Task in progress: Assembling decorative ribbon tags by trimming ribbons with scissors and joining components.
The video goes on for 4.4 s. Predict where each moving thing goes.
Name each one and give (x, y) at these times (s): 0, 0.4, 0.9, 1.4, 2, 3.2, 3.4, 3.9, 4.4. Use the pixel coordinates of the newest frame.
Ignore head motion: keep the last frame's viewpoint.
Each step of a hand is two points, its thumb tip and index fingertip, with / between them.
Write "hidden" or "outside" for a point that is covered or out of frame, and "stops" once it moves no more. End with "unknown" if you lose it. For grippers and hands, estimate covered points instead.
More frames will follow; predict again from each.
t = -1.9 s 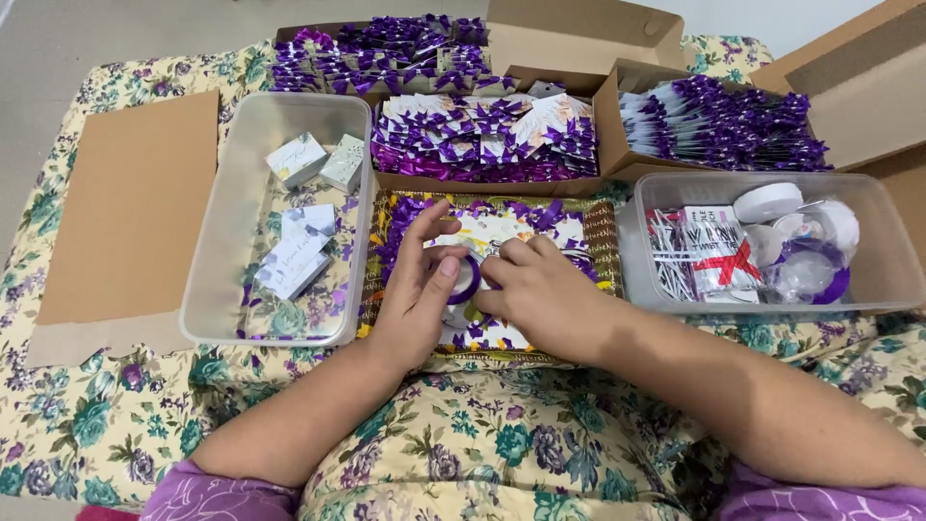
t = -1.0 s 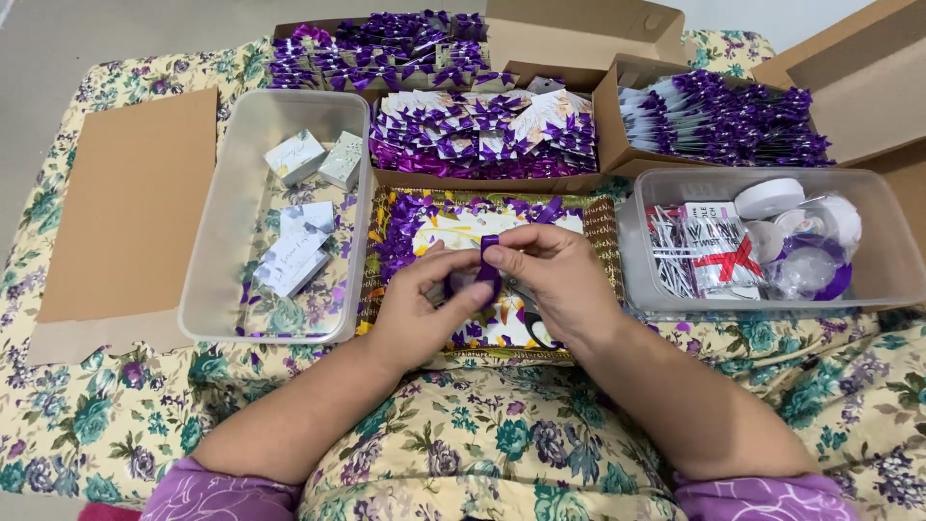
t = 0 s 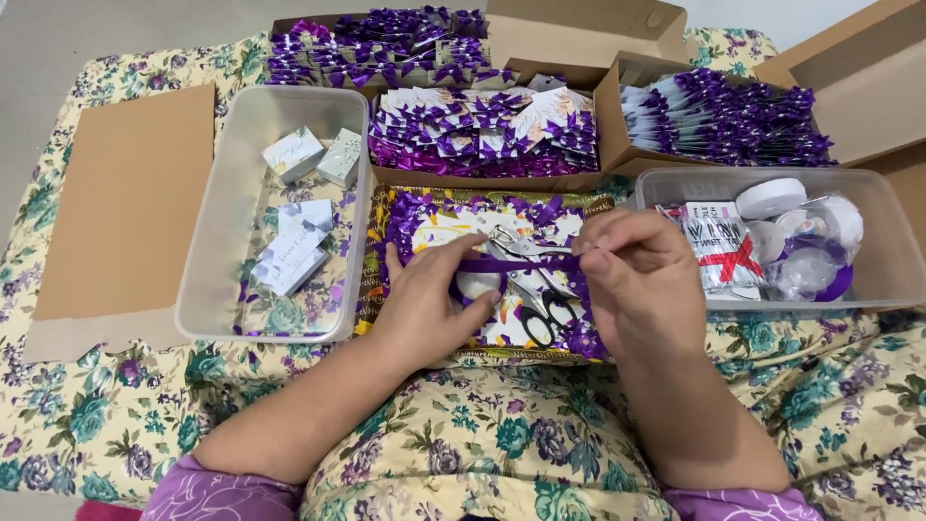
black-handled scissors: (535, 307) (535, 307) (535, 307) (535, 307) (535, 307) (543, 325) (545, 328) (549, 322) (523, 338)
short purple ribbon piece: hidden hidden hidden hidden hidden hidden hidden (500, 269) (430, 194)
left hand: (492, 299)/(480, 240) (465, 312)/(502, 254) (492, 292)/(491, 281) (494, 293)/(496, 259) (463, 267)/(470, 244) (483, 306)/(495, 276) (488, 318)/(505, 294) (490, 311)/(505, 285) (446, 270)/(453, 199)
right hand: (582, 257)/(602, 250) (540, 244)/(549, 240) (504, 248)/(505, 244) (511, 255)/(513, 255) (551, 315)/(554, 296) (563, 381)/(538, 311) (570, 378)/(539, 313) (566, 368)/(538, 309) (503, 397)/(491, 343)

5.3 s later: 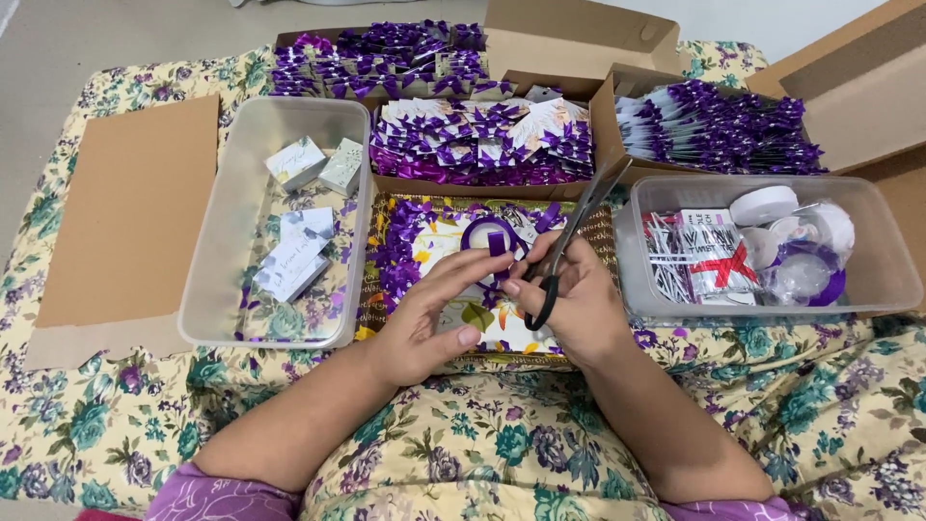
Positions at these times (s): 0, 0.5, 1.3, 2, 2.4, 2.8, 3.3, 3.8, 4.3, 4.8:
black-handled scissors: (561, 249) (524, 277) (546, 250) (548, 248) (557, 258) (531, 304) (530, 310) (532, 309) (528, 303) (529, 300)
short purple ribbon piece: (496, 245) (482, 294) (482, 290) (499, 297) (493, 292) (472, 290) (468, 294) (465, 291) (466, 284) (469, 260)
left hand: (482, 334)/(507, 257) (476, 285)/(472, 249) (494, 302)/(496, 274) (495, 304)/(502, 290) (492, 298)/(492, 289) (486, 297)/(489, 292) (487, 310)/(488, 302) (480, 307)/(483, 298) (485, 302)/(487, 293) (471, 275)/(468, 238)
right hand: (507, 285)/(534, 258) (503, 316)/(508, 284) (503, 297)/(520, 267) (511, 302)/(521, 265) (523, 299)/(535, 263) (529, 357)/(534, 296) (533, 369)/(529, 299) (541, 350)/(536, 302) (530, 341)/(535, 301) (533, 345)/(548, 308)

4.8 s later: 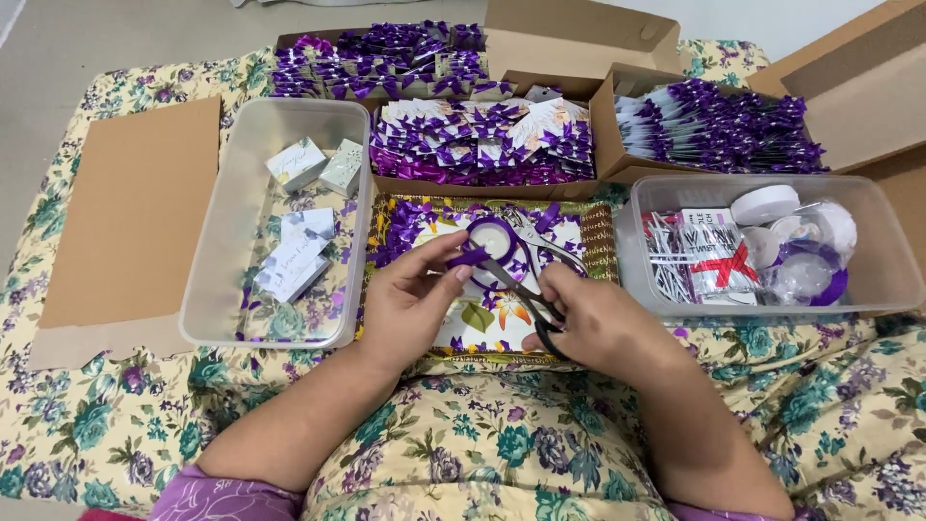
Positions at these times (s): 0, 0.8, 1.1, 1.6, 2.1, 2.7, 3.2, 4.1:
black-handled scissors: (527, 298) (505, 310) (515, 317) stops
short purple ribbon piece: (466, 259) (433, 236) (475, 285) (496, 287) (505, 297) (507, 299) (496, 285) (486, 285)
left hand: (469, 274)/(466, 237) (457, 265)/(465, 250) (476, 285)/(483, 272) (482, 289)/(481, 247) (491, 300)/(496, 293) (492, 317)/(495, 306) (491, 296)/(488, 285) (487, 297)/(483, 284)
right hand: (531, 344)/(547, 306) (532, 340)/(531, 327) (541, 337)/(533, 325) (534, 308)/(528, 308) (520, 289)/(518, 288) (527, 310)/(520, 300) (495, 291)/(502, 277) (494, 293)/(503, 275)

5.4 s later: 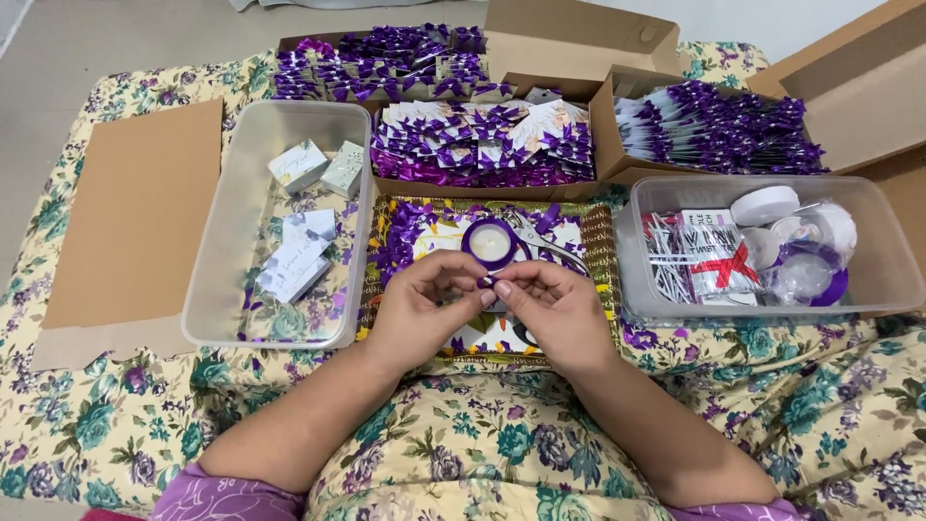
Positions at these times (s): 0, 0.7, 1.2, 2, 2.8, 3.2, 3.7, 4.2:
short purple ribbon piece: (488, 282) (490, 284) (490, 287) (486, 276) (483, 277) (483, 275) (504, 267) (505, 274)
silver twist tie: hidden hidden hidden hidden hidden (683, 235) (519, 274) (510, 289)
left hand: (490, 299)/(485, 277) (494, 299)/(489, 276) (491, 301)/(489, 283) (477, 282)/(471, 267) (472, 290)/(464, 264) (471, 287)/(462, 263) (498, 273)/(489, 254) (495, 285)/(492, 263)
right hand: (496, 286)/(495, 276) (502, 287)/(497, 273) (499, 290)/(497, 276) (622, 236)/(623, 220) (676, 257)/(675, 251) (711, 236)/(707, 219) (533, 293)/(527, 269) (506, 305)/(508, 258)

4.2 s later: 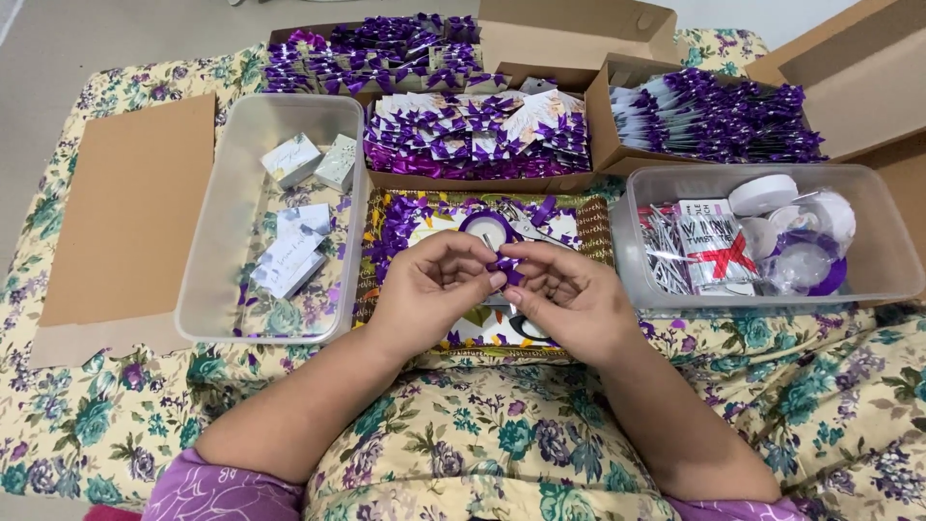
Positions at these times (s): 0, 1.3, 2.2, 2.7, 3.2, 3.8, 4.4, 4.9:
short purple ribbon piece: (506, 271) (504, 287) (505, 293) (504, 289) (507, 285) (504, 283) (492, 279) (487, 269)
silver twist tie: (512, 285) (504, 267) (507, 312) (506, 318) (503, 312) (504, 303) (496, 303) (491, 298)
left hand: (497, 281)/(493, 259) (499, 298)/(502, 276) (496, 307)/(498, 295) (495, 302)/(497, 288) (495, 302)/(492, 279) (490, 297)/(489, 277) (496, 291)/(484, 273) (489, 275)/(468, 266)
right hand: (508, 301)/(510, 254) (519, 286)/(511, 282) (517, 296)/(502, 283) (522, 309)/(510, 304) (512, 303)/(512, 278) (511, 318)/(507, 326) (505, 317)/(498, 327) (498, 326)/(491, 335)

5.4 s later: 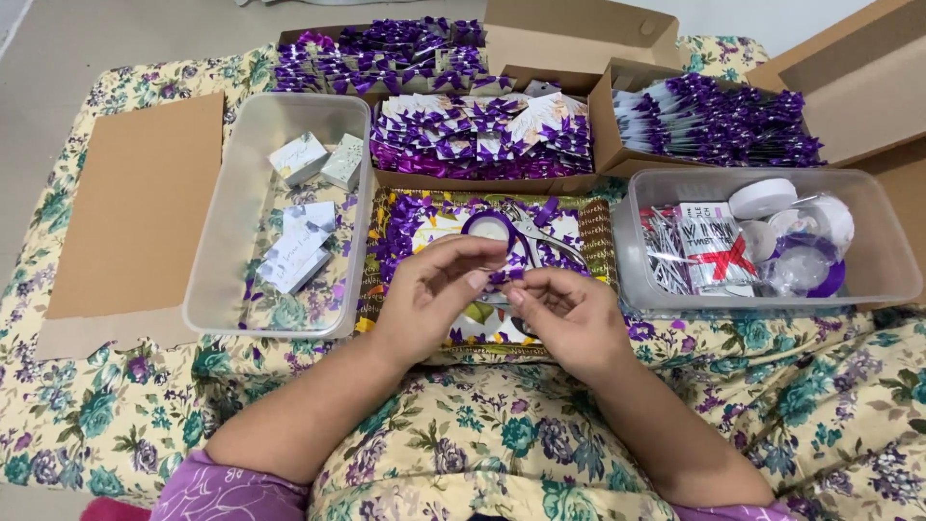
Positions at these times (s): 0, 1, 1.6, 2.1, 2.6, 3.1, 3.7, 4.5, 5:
short purple ribbon piece: (508, 274) (509, 271) (503, 270) (512, 302) (519, 293) (513, 285) (511, 271) (499, 269) (510, 272)
left hand: (489, 273)/(502, 248) (495, 279)/(509, 274) (491, 279)/(488, 262) (513, 319)/(516, 318) (505, 308)/(503, 297) (501, 283)/(509, 267) (496, 280)/(497, 271) (491, 263)/(494, 262) (501, 278)/(503, 275)
right hand: (515, 297)/(511, 292) (521, 305)/(506, 306) (536, 292)/(514, 283) (507, 310)/(506, 267) (524, 279)/(505, 264) (526, 278)/(512, 270) (511, 288)/(504, 292) (512, 281)/(510, 281) (519, 270)/(516, 272)

